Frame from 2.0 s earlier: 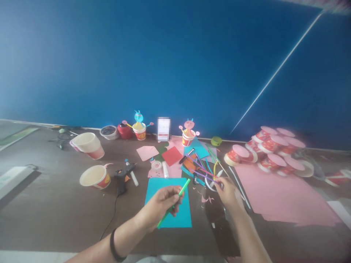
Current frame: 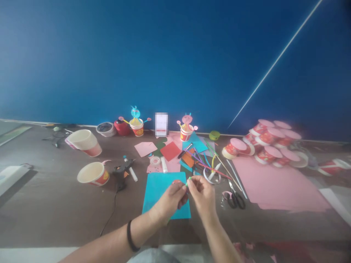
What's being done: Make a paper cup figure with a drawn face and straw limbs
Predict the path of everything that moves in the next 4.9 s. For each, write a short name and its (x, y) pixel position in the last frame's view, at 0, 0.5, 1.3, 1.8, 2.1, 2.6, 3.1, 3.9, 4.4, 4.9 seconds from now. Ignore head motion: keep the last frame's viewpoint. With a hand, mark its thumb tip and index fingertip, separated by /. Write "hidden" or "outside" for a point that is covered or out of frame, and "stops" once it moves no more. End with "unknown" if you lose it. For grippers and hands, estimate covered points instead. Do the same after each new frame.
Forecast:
bunch of green, purple and red straws: (184, 190) (187, 194) (182, 195) (164, 199) (167, 208) (159, 209) (161, 215) (160, 215) (159, 212) (163, 202)
left hand: (189, 184)/(187, 194) (188, 194)/(187, 205) (182, 194)/(182, 207) (173, 203)/(176, 212) (171, 197)/(175, 190) (175, 195)/(174, 206) (173, 194)/(176, 204) (170, 202)/(180, 204) (169, 205)/(177, 205) (162, 212)/(170, 209)
right hand: (188, 180)/(189, 182) (203, 182)/(202, 183) (209, 176)/(204, 174) (177, 192)/(177, 203) (175, 196)/(175, 206) (174, 191)/(173, 189) (173, 185)/(173, 192) (170, 180)/(171, 187) (171, 178)/(174, 186) (179, 172)/(179, 178)

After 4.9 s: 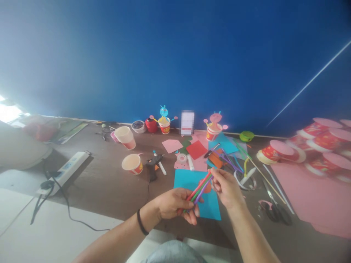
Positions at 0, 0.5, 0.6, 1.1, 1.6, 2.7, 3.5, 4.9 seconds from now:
bunch of green, purple and red straws: (195, 195) (187, 198) (189, 196) (200, 192) (194, 186) (177, 201) (175, 191) (154, 195)
left hand: (195, 204)/(202, 203) (192, 198)/(196, 200) (194, 183)/(198, 193) (201, 189)/(200, 200) (195, 185)/(191, 196) (191, 187)/(192, 196) (188, 186)/(189, 194) (162, 183)/(163, 193)
right hand: (211, 168)/(210, 174) (200, 182)/(200, 189) (198, 183)/(195, 190) (204, 186)/(203, 193) (196, 188)/(194, 190) (192, 178)/(194, 190) (191, 181)/(189, 191) (197, 165)/(196, 171)

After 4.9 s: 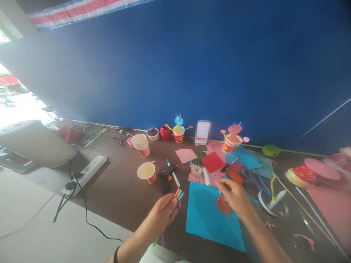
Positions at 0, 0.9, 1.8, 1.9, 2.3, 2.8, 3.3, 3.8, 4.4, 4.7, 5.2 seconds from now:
bunch of green, purple and red straws: (171, 210) (192, 206) (207, 211) (207, 211) (204, 214) (204, 217) (206, 228) (208, 210) (210, 214) stops
roll of clear tape: (196, 171) (219, 206) (216, 218) (215, 217) (212, 218) (211, 219) (217, 229) (219, 229) (219, 231) (220, 234) (221, 236)
left hand: (179, 197)/(180, 208) (198, 189)/(202, 198) (213, 191)/(213, 200) (211, 191)/(213, 199) (208, 192)/(209, 201) (209, 195)/(211, 203) (221, 208)/(220, 215) (210, 197)/(211, 208) (212, 197)/(213, 207) (213, 199)/(217, 208) (213, 200)/(216, 208)
right hand: (217, 180)/(214, 186) (226, 214)/(218, 207) (223, 233)/(221, 210) (222, 234)/(219, 213) (219, 234)/(217, 225) (218, 236)/(216, 229) (221, 236)/(221, 228) (216, 228)/(222, 227) (213, 236)/(226, 238) (217, 242)/(228, 238) (220, 245)/(230, 238)

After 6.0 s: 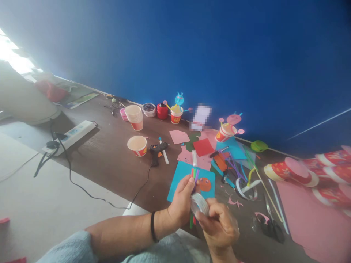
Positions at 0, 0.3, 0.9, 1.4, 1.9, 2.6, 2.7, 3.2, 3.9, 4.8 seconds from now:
bunch of green, purple and red straws: (194, 192) (193, 192) (192, 192) (191, 192) (191, 192) (190, 191) (190, 191) (190, 194) (188, 194) (186, 191)
roll of clear tape: (199, 205) (199, 206) (199, 203) (198, 202) (198, 201) (196, 200) (196, 201) (195, 203) (194, 200) (192, 195)
left hand: (196, 177)/(195, 184) (197, 177)/(195, 185) (197, 175)/(194, 185) (195, 174)/(193, 185) (195, 174)/(193, 184) (196, 173)/(194, 179) (197, 173)/(195, 180) (199, 175)/(196, 182) (197, 174)/(196, 180) (194, 171)/(191, 178)
right hand: (197, 214)/(208, 217) (197, 215)/(207, 215) (195, 211)/(204, 206) (196, 206)/(203, 210) (198, 204)/(204, 210) (205, 207)/(203, 196) (207, 207)/(204, 201) (207, 207)/(205, 209) (203, 207)/(200, 196) (207, 206)/(202, 209)

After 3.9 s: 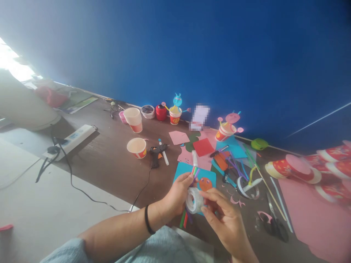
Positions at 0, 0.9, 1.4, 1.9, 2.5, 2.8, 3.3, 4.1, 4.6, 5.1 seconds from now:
bunch of green, purple and red straws: (188, 195) (186, 192) (185, 199) (186, 194) (187, 187) (191, 189) (187, 191) (178, 196) (179, 195) (178, 186)
roll of clear tape: (194, 200) (192, 196) (189, 189) (189, 188) (202, 207) (210, 211) (208, 210) (202, 207) (201, 207) (194, 196)
left hand: (197, 175)/(196, 180) (193, 172)/(191, 178) (189, 173)/(188, 177) unknown
right hand: (204, 208)/(200, 196) (207, 207)/(202, 209) (204, 206)/(199, 210) (206, 207)/(201, 209) (214, 203)/(215, 207) (210, 197)/(211, 200) (205, 193)/(208, 198) (203, 193)/(208, 199) (204, 193)/(207, 199) (201, 198)/(201, 202)

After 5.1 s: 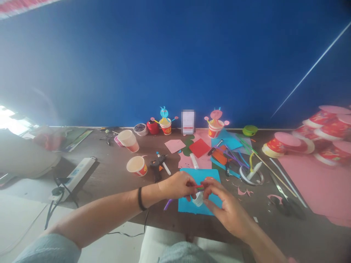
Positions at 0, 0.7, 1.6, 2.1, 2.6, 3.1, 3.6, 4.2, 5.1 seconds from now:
bunch of green, purple and red straws: (181, 193) (179, 194) (177, 195) (177, 195) (177, 192) (177, 193) (177, 192) (175, 189) (175, 182)
roll of clear tape: (198, 198) (196, 206) (197, 204) (196, 204) (196, 206) (196, 207) (195, 206) (195, 202) (198, 197)
left hand: (199, 191)/(196, 199) (200, 195)/(197, 203) (199, 197)/(196, 204) (197, 199)/(195, 205) (195, 200)/(194, 206) (196, 200)/(195, 204) (198, 197)/(194, 203) (195, 195)/(194, 199) (194, 187)/(196, 186)
right hand: (205, 198)/(206, 202) (205, 194)/(205, 198) (204, 195)/(204, 199) (203, 196)/(203, 199) (201, 197)/(204, 200) (200, 197)/(205, 203) (202, 183)/(205, 192) (197, 188)/(204, 197) (201, 181)/(210, 192)

